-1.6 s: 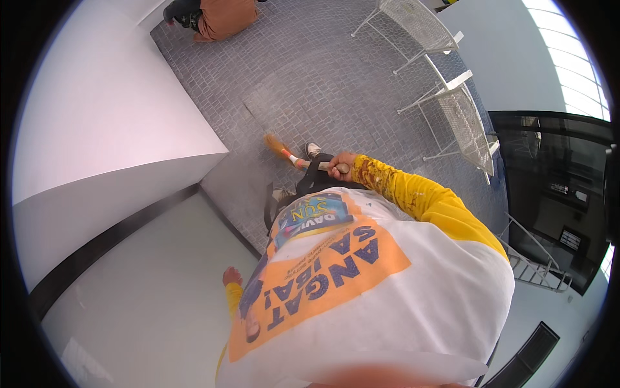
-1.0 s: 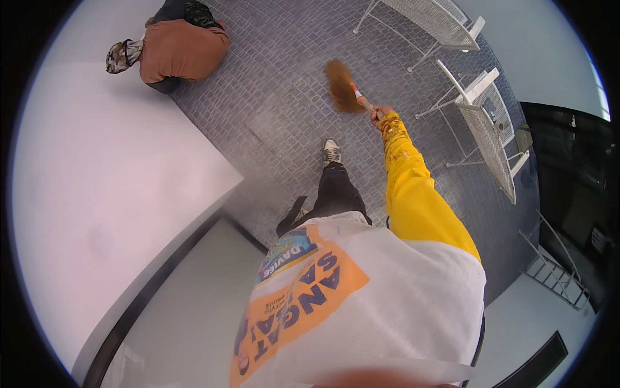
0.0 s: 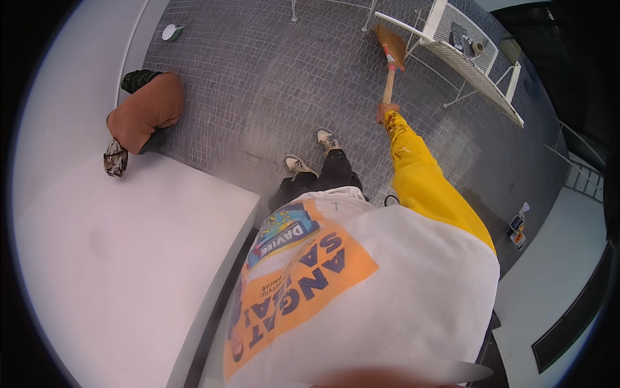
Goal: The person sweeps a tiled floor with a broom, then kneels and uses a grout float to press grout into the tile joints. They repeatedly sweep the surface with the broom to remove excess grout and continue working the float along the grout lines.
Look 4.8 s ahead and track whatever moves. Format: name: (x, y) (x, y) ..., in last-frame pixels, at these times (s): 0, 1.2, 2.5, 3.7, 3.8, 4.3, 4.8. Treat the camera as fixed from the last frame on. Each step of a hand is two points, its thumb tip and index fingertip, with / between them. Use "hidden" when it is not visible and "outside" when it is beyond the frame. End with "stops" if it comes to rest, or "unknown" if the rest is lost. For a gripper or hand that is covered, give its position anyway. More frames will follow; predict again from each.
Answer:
soft grass broom with wooden handle: (391, 65) (480, 230) (555, 175) (559, 171) (561, 171) (555, 188) (530, 222)
flat metal scraper blade: hidden (512, 187) (512, 187) (515, 186) (516, 186) (537, 172) (527, 177)
left hand: (245, 232)/(242, 228) (439, 187)/(439, 175) (550, 185)/(549, 178) (555, 168)/(554, 169) (554, 168)/(553, 169) (554, 187)/(552, 185) (537, 216)/(536, 216)
right hand: (381, 105)/(379, 107) (463, 247)/(461, 248) (526, 206)/(522, 205) (513, 183)/(512, 183) (515, 183)/(513, 183) (537, 168)/(534, 165) (530, 173)/(525, 170)

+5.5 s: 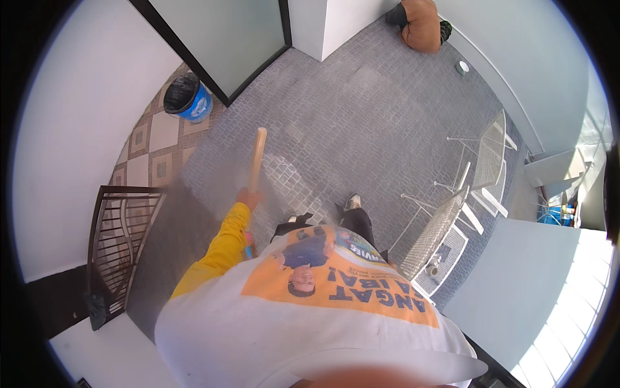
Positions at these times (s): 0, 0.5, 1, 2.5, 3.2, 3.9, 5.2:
soft grass broom with wooden handle: (253, 194) (294, 148) (263, 97) (265, 94) (265, 102) (266, 92) (263, 93)
flat metal scraper blade: (391, 223) (424, 140) (377, 61) (301, 60) (304, 60) (281, 76) (262, 80)
left hand: (260, 193)/(256, 193) (295, 142)/(293, 142) (258, 92)/(257, 92) (240, 87)/(239, 87) (242, 93)/(241, 94) (247, 86)/(245, 89) (245, 89)/(243, 91)
right hand: (380, 261)/(382, 257) (426, 152)/(423, 149) (384, 74)/(384, 71) (303, 64)/(304, 66) (304, 64)/(308, 63) (284, 77)/(282, 78) (260, 81)/(261, 80)

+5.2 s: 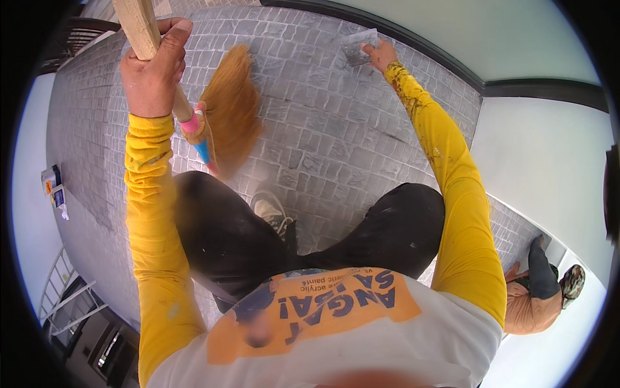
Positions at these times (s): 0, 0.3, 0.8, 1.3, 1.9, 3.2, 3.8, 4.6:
soft grass broom with wooden handle: (194, 127) (185, 118) (129, 135) (161, 106) (190, 170) (190, 163) stops
flat metal scraper blade: (359, 48) (346, 51) (345, 26) (330, 52) (332, 48) (332, 50) (334, 38) (324, 73)
left hand: (184, 27)/(185, 26) (166, 36)/(167, 34) (64, 84)/(67, 71) (181, 71)/(176, 76) (214, 138)/(194, 129) (211, 141)/(200, 127) stops
right hand: (362, 44)/(371, 43) (347, 47)/(359, 42) (348, 37)/(353, 25) (330, 59)/(330, 50) (337, 58)/(333, 48) (337, 57)/(333, 47) (339, 49)/(332, 35) (319, 65)/(334, 51)

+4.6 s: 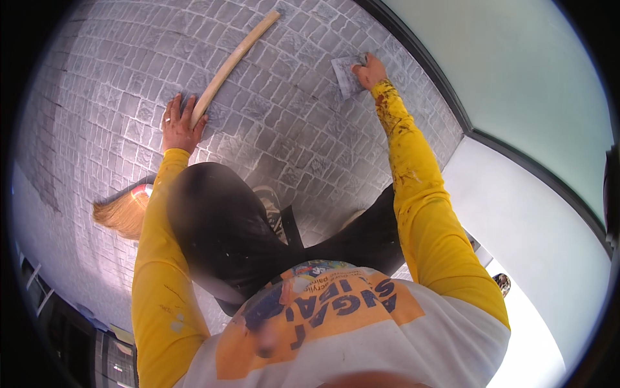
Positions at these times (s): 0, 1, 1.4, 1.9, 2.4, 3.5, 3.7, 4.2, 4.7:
flat metal scraper blade: (349, 75) (341, 76) (360, 72) (365, 81) (364, 82) (353, 89) (354, 86) (395, 112) (377, 119)
left hand: (204, 116)/(193, 96) (204, 116)/(194, 96) (204, 115)/(195, 95) (204, 114)/(194, 95) (203, 114)/(193, 94) (203, 114)/(194, 94) (203, 113)/(193, 94) (201, 112)/(193, 92) (197, 109)/(184, 85)
right hand: (350, 66)/(365, 55) (347, 64)/(358, 53) (351, 72)/(355, 64) (363, 80)/(366, 69) (364, 77)/(366, 64) (360, 98)/(355, 84) (362, 95)/(355, 81) (391, 109)/(407, 97) (379, 113)/(393, 102)

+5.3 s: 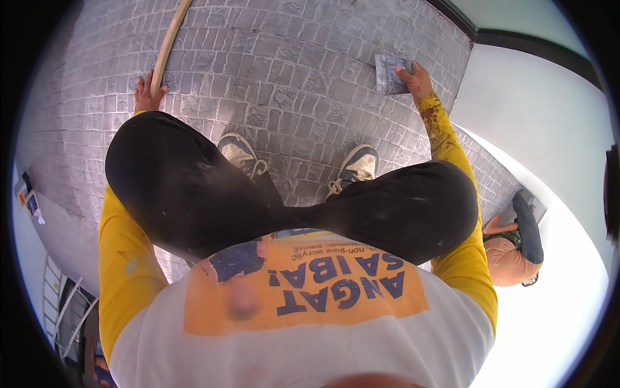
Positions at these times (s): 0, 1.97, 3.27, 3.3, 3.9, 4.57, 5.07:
soft grass broom with wooden handle: (156, 85) hidden (150, 111) (149, 111) (157, 106) (158, 109) (142, 118)
flat metal scraper blade: (393, 75) (519, 113) (342, 76) (340, 78) (339, 78) (320, 82) (394, 70)
right hand: (395, 64)/(402, 60) (530, 122)/(535, 116) (355, 63)/(359, 53) (350, 66)/(353, 55) (339, 74)/(339, 62) (321, 95)/(314, 82) (394, 72)/(397, 57)

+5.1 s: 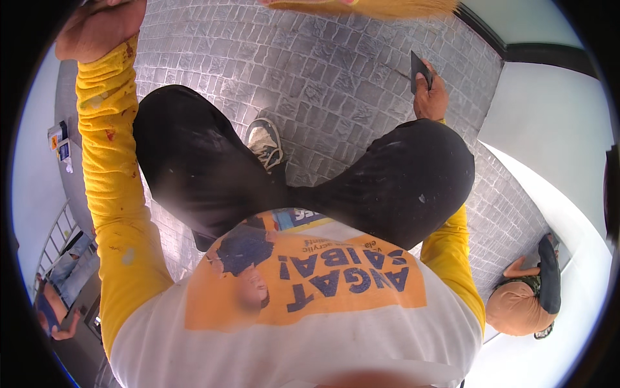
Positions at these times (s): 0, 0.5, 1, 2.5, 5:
soft grass broom with wooden handle: (182, 65) (169, 70) (156, 76) (160, 63) (159, 77)
flat metal scraper blade: (419, 73) (361, 64) (335, 87) (335, 77) (403, 72)
right hand: (419, 75)/(422, 61) (363, 62)/(363, 51) (333, 77)/(340, 68) (331, 69)/(335, 62) (405, 66)/(409, 62)

